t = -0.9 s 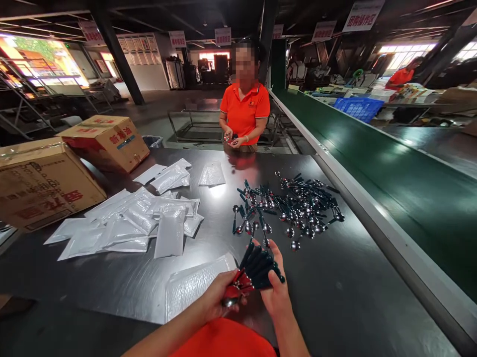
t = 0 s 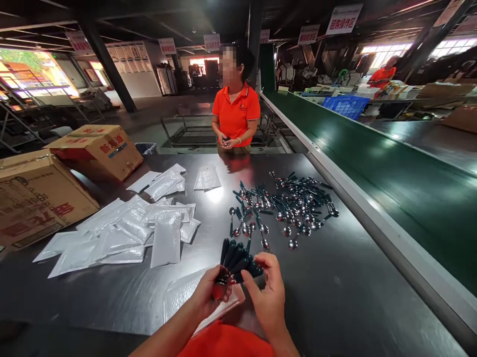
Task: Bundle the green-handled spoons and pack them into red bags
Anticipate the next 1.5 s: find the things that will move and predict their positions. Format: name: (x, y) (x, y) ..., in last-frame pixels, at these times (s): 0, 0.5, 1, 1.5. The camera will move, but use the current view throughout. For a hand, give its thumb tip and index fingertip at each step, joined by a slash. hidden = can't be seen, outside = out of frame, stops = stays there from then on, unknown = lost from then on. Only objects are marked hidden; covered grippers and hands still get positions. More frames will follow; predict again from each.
bunch of green-handled spoons: (233, 266) (232, 270) (234, 272) (238, 276)
right hand: (246, 269)/(255, 257) (260, 266)/(258, 256) (258, 266)/(254, 257) (256, 265)/(254, 260)

